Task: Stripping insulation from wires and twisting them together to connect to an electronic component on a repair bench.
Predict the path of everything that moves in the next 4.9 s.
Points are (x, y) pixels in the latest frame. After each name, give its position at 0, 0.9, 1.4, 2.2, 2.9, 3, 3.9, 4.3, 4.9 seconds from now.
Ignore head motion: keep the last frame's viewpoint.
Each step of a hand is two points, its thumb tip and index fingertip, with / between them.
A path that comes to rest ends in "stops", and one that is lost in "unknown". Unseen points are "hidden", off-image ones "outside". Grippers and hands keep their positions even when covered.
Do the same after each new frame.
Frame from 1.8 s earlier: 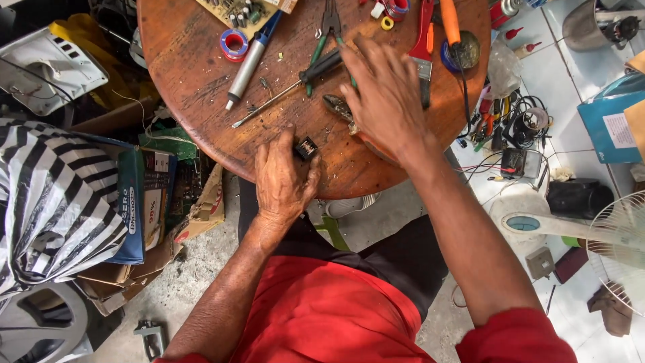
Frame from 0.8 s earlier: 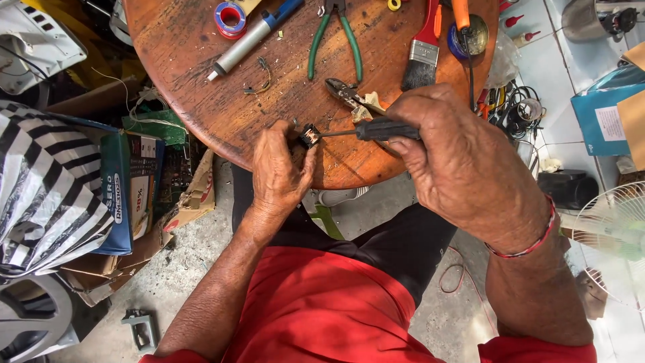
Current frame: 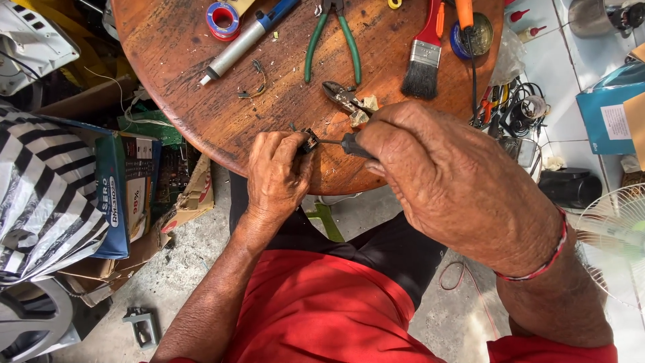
black-handled screwdriver: (351, 143) (339, 115) (352, 99) (342, 102) (341, 108) (334, 109) (278, 119) (314, 128) (391, 149)
orange-handled pliers: (361, 109) (361, 109) (377, 124) (519, 132) (501, 153) (457, 143) (407, 135) stops
left hand: (312, 150)/(305, 137) (330, 134)/(332, 137) (338, 130)/(340, 139) (334, 131)/(331, 131) (331, 135)/(331, 137) (327, 134)/(325, 137) (311, 141)/(324, 117) (304, 155)/(284, 125) (296, 153)/(292, 132)
right hand: (387, 153)/(362, 135) (371, 160)/(394, 60) (375, 155)/(403, 115) (479, 233)/(572, 137) (467, 219)/(470, 164) (442, 220)/(506, 140) (376, 165)/(394, 82) (285, 144)/(287, 122) (420, 130)/(417, 128)

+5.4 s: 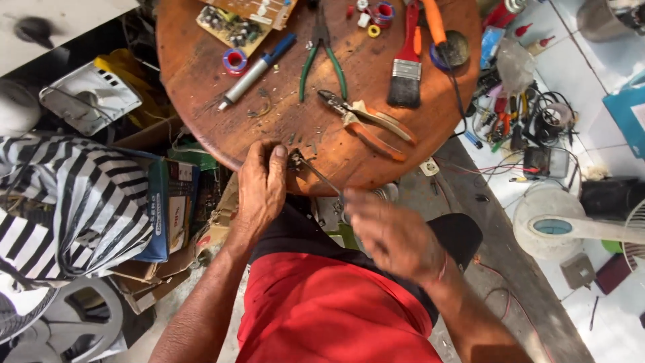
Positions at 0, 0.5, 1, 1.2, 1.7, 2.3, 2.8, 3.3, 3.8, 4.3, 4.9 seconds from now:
black-handled screwdriver: (338, 192) (314, 228) (328, 248) (330, 252) (337, 205) (351, 194) (385, 200) (371, 211) (356, 229) (354, 226) (354, 217)
small white copper-wound coil: (295, 158) (260, 158) (276, 176) (274, 173) (294, 127) (278, 116) (294, 122) (300, 147) (290, 149) (295, 154) (313, 173)
small black component casing: (295, 161) (263, 159) (280, 177) (279, 176) (308, 134) (324, 144) (335, 130) (330, 127) stops
left hand: (280, 146)/(279, 141) (255, 134)/(278, 156) (243, 143)/(291, 177) (237, 141)/(291, 171) (289, 133)/(297, 120) (263, 118)/(291, 113) (298, 125)/(291, 110) (303, 155)/(294, 141) (286, 157)/(276, 138) (288, 162)/(287, 150) (309, 180)/(300, 177)
right hand: (356, 240)/(345, 220) (346, 268)/(319, 260) (328, 279)/(333, 261) (336, 281)/(324, 281) (336, 234)/(333, 221) (351, 220)/(358, 205) (387, 222)/(397, 207) (371, 240)/(376, 211) (366, 256)/(362, 221) (362, 251)/(363, 220) (373, 261)/(355, 224)

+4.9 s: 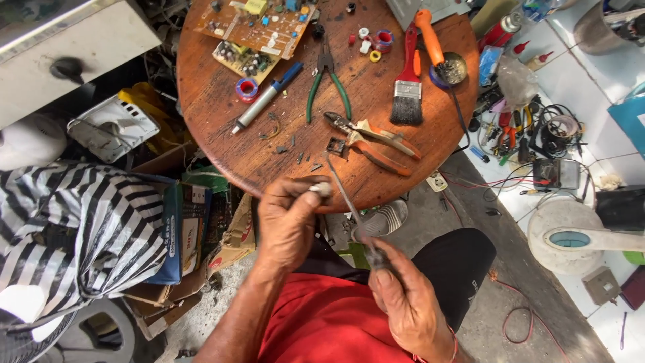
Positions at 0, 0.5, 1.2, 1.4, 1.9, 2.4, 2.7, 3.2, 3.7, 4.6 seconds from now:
black-handled screwdriver: (363, 230) (364, 246) (368, 232) (351, 228) (349, 220) (342, 219) (348, 217) (352, 217) stops
small white copper-wound coil: (321, 189) (305, 181) (302, 183) (303, 183) (307, 180) (307, 182) (310, 181) (321, 185) (330, 179) (326, 176)
left hand: (318, 195)/(310, 193) (301, 187)/(297, 176) (305, 191)/(295, 178) (303, 189)/(300, 176) (312, 186)/(307, 174) (311, 189)/(288, 177) (313, 188)/(293, 177) (326, 193)/(319, 172) (332, 186)/(323, 177) (328, 185)/(319, 161)
right hand: (383, 273)/(364, 237) (371, 274)/(374, 240) (374, 264)/(380, 240) (358, 263)/(363, 232) (354, 252)/(363, 230) (350, 246)/(357, 224) (355, 247)/(362, 224) (358, 246)/(363, 226) (361, 244)/(369, 224) (361, 250)/(368, 228)

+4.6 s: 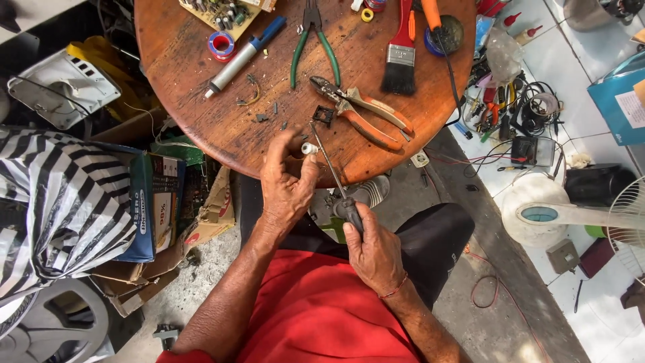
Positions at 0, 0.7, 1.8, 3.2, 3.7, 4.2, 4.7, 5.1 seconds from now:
black-handled screwdriver: (342, 192) (339, 191) (341, 188) (353, 80) (366, 79) stops
small white copper-wound coil: (309, 148) (306, 148) (310, 151) (291, 143) (346, 161) (333, 147) (340, 160) (341, 163)
left hand: (312, 158)/(302, 132) (305, 155)/(293, 128) (312, 157)/(295, 146) (294, 155)/(277, 126) (346, 171)/(334, 159) (336, 161)/(326, 148) (341, 171)/(327, 152) (332, 174)/(333, 145)
right hand: (346, 225)/(353, 202) (345, 222)/(351, 200) (346, 220)/(355, 197) (363, 111)/(359, 99) (357, 169)/(359, 161) (368, 168)/(367, 170) (358, 177)/(356, 170) (369, 176)/(365, 172)

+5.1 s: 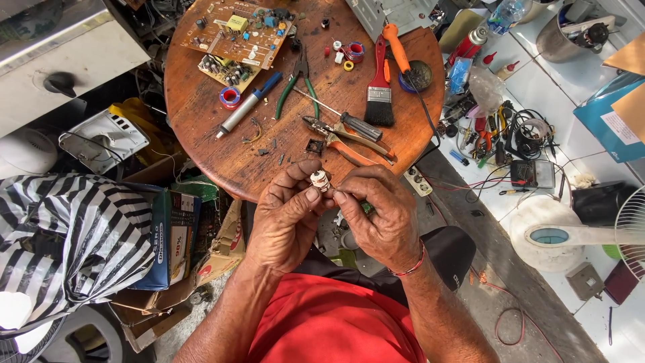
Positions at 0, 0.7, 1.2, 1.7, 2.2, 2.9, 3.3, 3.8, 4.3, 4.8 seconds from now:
small white copper-wound coil: (321, 180) (325, 186) (325, 188) (325, 189) (326, 190) (332, 191) (332, 191) (332, 197) (334, 201) (331, 196)
left hand: (316, 191)/(318, 168) (326, 196)/(324, 174) (324, 198)/(327, 177) (326, 197)/(324, 179) (323, 196)/(325, 176) (327, 193)/(337, 188) (328, 196)/(332, 187) (331, 207)/(327, 189) (334, 211)/(332, 193) (333, 207)/(322, 190)
right hand: (340, 187)/(337, 184) (345, 184)/(338, 188) (343, 192)/(338, 195) (342, 197)/(336, 200) (346, 198)/(340, 202) (347, 187)/(343, 186) (343, 193)/(350, 195) (351, 197)/(355, 202) (355, 201)/(361, 204) (345, 201)/(334, 185)

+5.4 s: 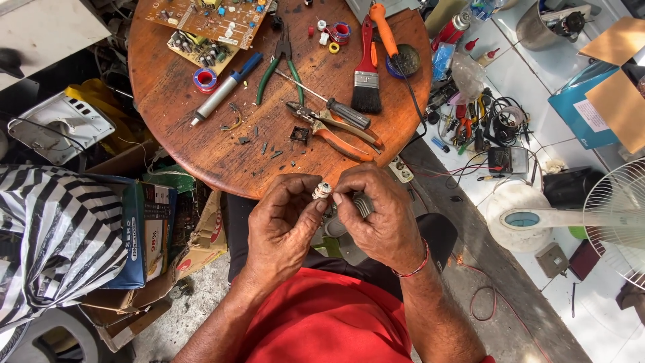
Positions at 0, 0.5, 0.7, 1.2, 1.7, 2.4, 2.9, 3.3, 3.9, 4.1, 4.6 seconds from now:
small white copper-wound coil: (322, 191) (321, 191) (322, 193) (325, 195) (321, 195) (324, 189) (326, 190) (324, 192) (322, 201) (321, 205) (327, 203)
left hand: (322, 200)/(316, 185) (317, 194)/(323, 181) (316, 199)/(327, 185) (322, 202)/(328, 184) (319, 205)/(319, 187) (319, 194)/(322, 177) (313, 189)/(318, 182) (322, 203)/(311, 185) (326, 213)/(307, 185) (320, 213)/(310, 191) (323, 208)/(325, 187)
right hand: (337, 190)/(334, 190) (349, 188)/(344, 187) (347, 191)/(344, 190) (351, 191)/(347, 192) (340, 199)/(337, 200) (352, 193)/(350, 186) (351, 197)/(351, 184) (339, 198)/(340, 180) (332, 205)/(325, 200) (332, 206)/(329, 208) (342, 197)/(335, 198)

